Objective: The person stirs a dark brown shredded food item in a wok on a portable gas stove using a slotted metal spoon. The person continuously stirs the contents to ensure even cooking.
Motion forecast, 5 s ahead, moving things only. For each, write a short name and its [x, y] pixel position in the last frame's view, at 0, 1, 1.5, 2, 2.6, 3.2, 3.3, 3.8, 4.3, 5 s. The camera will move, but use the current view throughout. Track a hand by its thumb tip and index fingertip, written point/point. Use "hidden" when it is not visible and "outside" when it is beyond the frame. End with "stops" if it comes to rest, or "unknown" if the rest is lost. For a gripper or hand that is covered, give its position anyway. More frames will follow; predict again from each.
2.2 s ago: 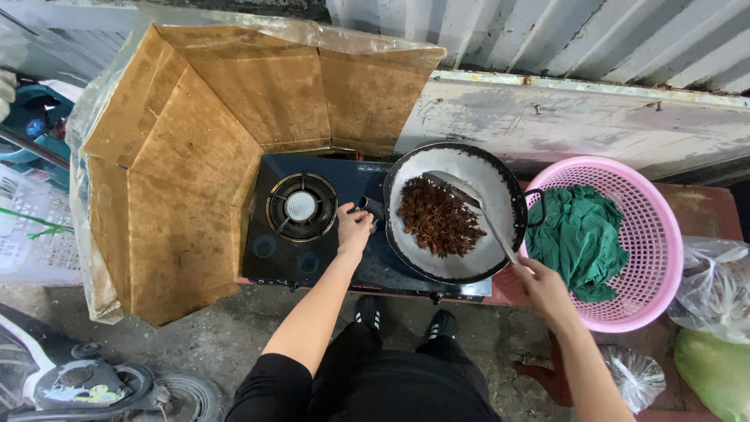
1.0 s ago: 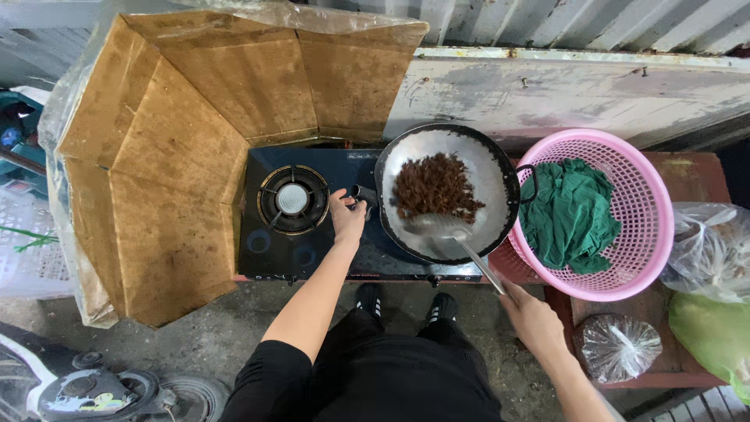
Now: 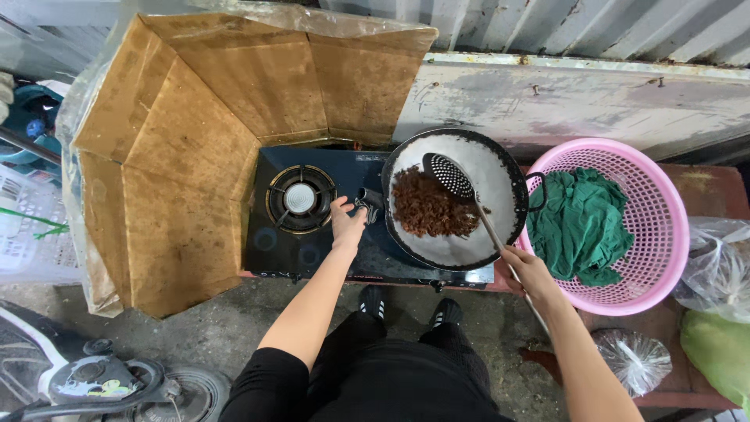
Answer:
long-handled slotted metal spoon: [495, 239] [488, 223] [480, 226] [502, 281] [494, 254] [482, 236] [483, 248] [480, 256] [503, 246] [505, 259]
pile of dark brown shredded food: [431, 205] [439, 198] [441, 210] [443, 196] [435, 190] [426, 198] [425, 201] [436, 187] [437, 205] [431, 208]
left hand: [363, 209]/[344, 199] [367, 201]/[349, 192] [363, 204]/[348, 196] [364, 198]/[351, 190] [364, 194]/[351, 187] [363, 194]/[350, 192] [361, 193]/[349, 192] [358, 192]/[351, 194] [363, 199]/[353, 200] [366, 200]/[355, 199]
right hand: [502, 253]/[500, 248] [481, 233]/[487, 229] [481, 239]/[481, 225] [518, 308]/[519, 295] [496, 266]/[490, 261] [487, 252]/[486, 248] [491, 273]/[491, 267] [487, 284]/[489, 273] [504, 264]/[506, 253] [515, 275]/[507, 269]

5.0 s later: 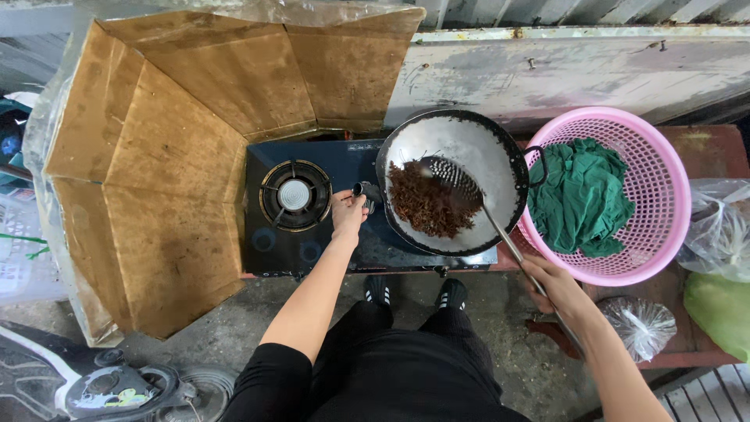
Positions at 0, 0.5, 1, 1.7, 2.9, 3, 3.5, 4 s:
long-handled slotted metal spoon: [511, 246] [478, 245] [518, 214] [576, 237] [542, 228] [532, 240] [483, 278] [490, 243]
pile of dark brown shredded food: [431, 199] [439, 186] [434, 201] [455, 203] [438, 195] [435, 192] [414, 192] [435, 178]
left hand: [363, 195]/[352, 194] [365, 198]/[352, 196] [363, 200]/[349, 199] [377, 218]/[362, 217] [363, 202]/[352, 202] [359, 197]/[351, 197] [351, 192]/[347, 193] [356, 192]/[347, 192]
right hand: [523, 263]/[514, 256] [488, 269]/[488, 261] [524, 227]/[526, 216] [593, 252]/[588, 236] [552, 251]/[552, 243] [533, 259]/[531, 253] [493, 307]/[489, 292] [491, 269]/[493, 258]

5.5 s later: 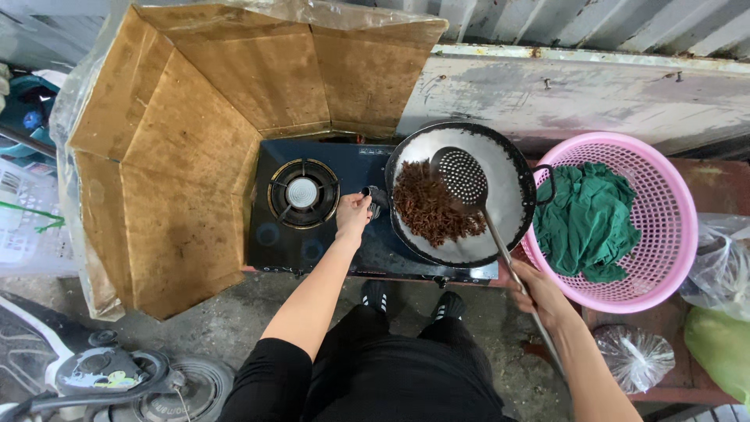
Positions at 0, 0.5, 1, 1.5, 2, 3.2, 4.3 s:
long-handled slotted metal spoon: [502, 247] [472, 267] [490, 221] [510, 266] [497, 215] [492, 253] [483, 257]
pile of dark brown shredded food: [432, 205] [443, 194] [439, 206] [443, 200] stops
right hand: [511, 262]/[504, 263] [475, 289]/[476, 283] [486, 233]/[490, 224] [512, 286]/[516, 276] [496, 231]/[502, 222] [491, 274]/[496, 269] [483, 276]/[485, 272]

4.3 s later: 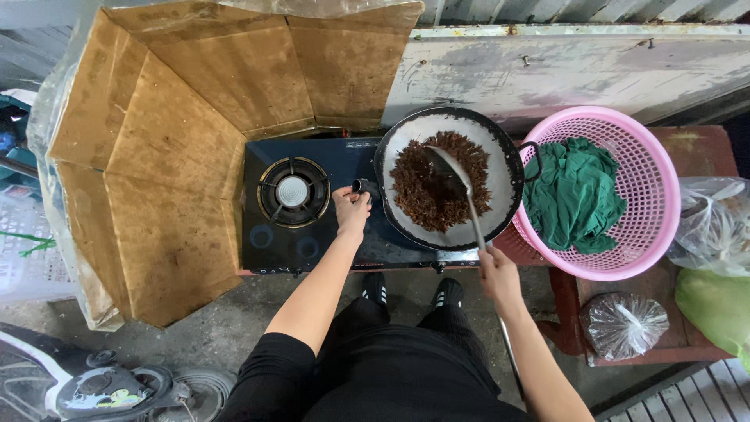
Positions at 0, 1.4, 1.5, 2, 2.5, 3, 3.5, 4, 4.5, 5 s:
long-handled slotted metal spoon: [479, 234] [483, 243] [479, 242] [483, 237] [480, 237] [478, 261] [506, 220] [481, 209] [541, 175] [514, 175]
pile of dark brown shredded food: [438, 182] [441, 181] [440, 181] [439, 182] [440, 182] [442, 181] [441, 183] [451, 186] [457, 188] [460, 197]
left hand: [366, 193]/[351, 191] [369, 193]/[354, 190] [370, 194]/[354, 190] [370, 195]/[351, 192] [370, 195]/[352, 192] [369, 196]/[352, 192] [366, 195]/[351, 192] [372, 194]/[357, 192] [384, 203]/[371, 204] [386, 217]/[371, 218]
right hand: [481, 252]/[482, 249] [484, 260]/[485, 258] [481, 259]/[482, 256] [482, 249]/[481, 246] [481, 248]/[481, 244] [482, 283]/[485, 278] [505, 235]/[506, 231] [486, 222]/[485, 205] [549, 191]/[547, 184] [522, 184]/[521, 175]

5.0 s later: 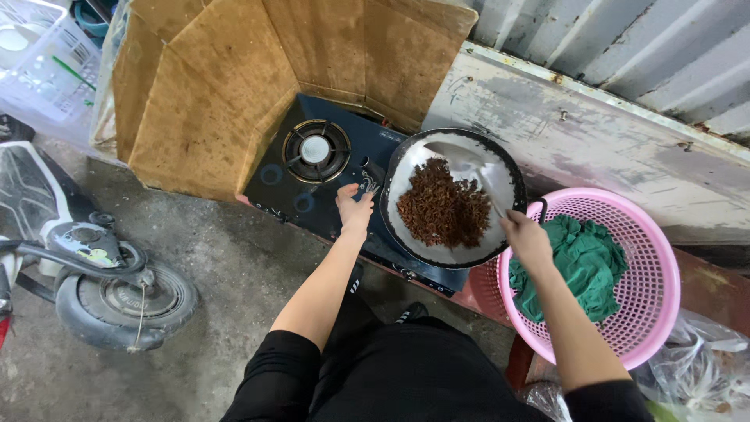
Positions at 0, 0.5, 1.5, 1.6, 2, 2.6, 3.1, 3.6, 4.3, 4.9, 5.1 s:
long-handled slotted metal spoon: [499, 209] [521, 278] [464, 251] [454, 255] [457, 224] [414, 268] [451, 206] [505, 229] [527, 297] [484, 226] [474, 239]
pile of dark brown shredded food: [443, 206] [437, 207] [423, 182] [414, 179] [416, 182] [411, 176] [420, 186] [434, 193] [437, 206] stops
left hand: [369, 193]/[357, 188] [361, 178]/[353, 171] [365, 168]/[358, 162] [365, 168]/[359, 161] [358, 163]/[353, 157] [358, 159]/[356, 153] [361, 168]/[355, 162] [368, 173]/[358, 166] [367, 204]/[359, 197] [370, 198]/[359, 193] [368, 197]/[359, 191]
right hand: [501, 219]/[507, 213] [538, 309]/[541, 297] [460, 265]/[457, 263] [449, 270]/[447, 266] [446, 237]/[455, 236] [410, 293]/[418, 288] [447, 225]/[457, 213] [503, 250]/[509, 240] [544, 331]/[541, 319] [481, 247]/[486, 234] [480, 260]/[481, 241]

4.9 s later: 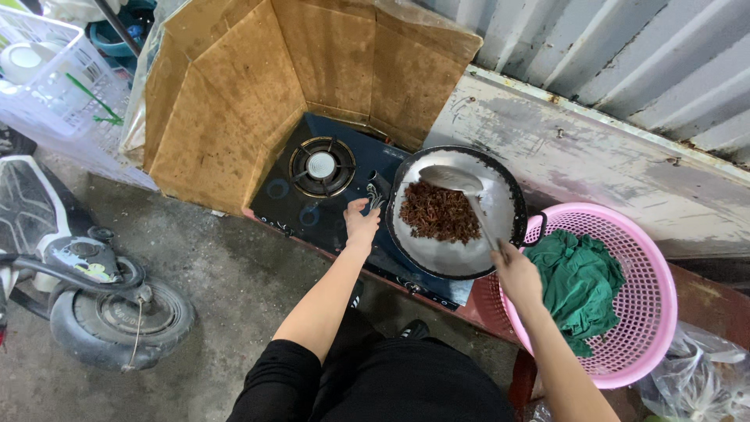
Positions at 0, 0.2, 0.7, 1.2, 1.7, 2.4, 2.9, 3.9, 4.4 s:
long-handled slotted metal spoon: [489, 234] [479, 247] [502, 229] [513, 260] [478, 258] [448, 248] [461, 252] [491, 249] [507, 225]
pile of dark brown shredded food: [439, 212] [441, 214] [440, 200] [435, 203] [429, 200] [422, 186] [435, 189] [445, 196] [444, 207]
left hand: [377, 209]/[367, 204] [375, 207]/[367, 202] [377, 191]/[368, 184] [374, 178]/[368, 171] [374, 179]/[368, 170] [364, 170]/[360, 164] [371, 173]/[366, 167] [375, 195]/[365, 189] [367, 210]/[353, 208]
right hand: [487, 254]/[490, 242] [486, 268]/[486, 249] [500, 245]/[507, 237] [520, 290]/[521, 284] [476, 279]/[478, 275] [444, 273]/[449, 267] [456, 278]/[459, 274] [495, 271]/[498, 262] [514, 243]/[517, 235]

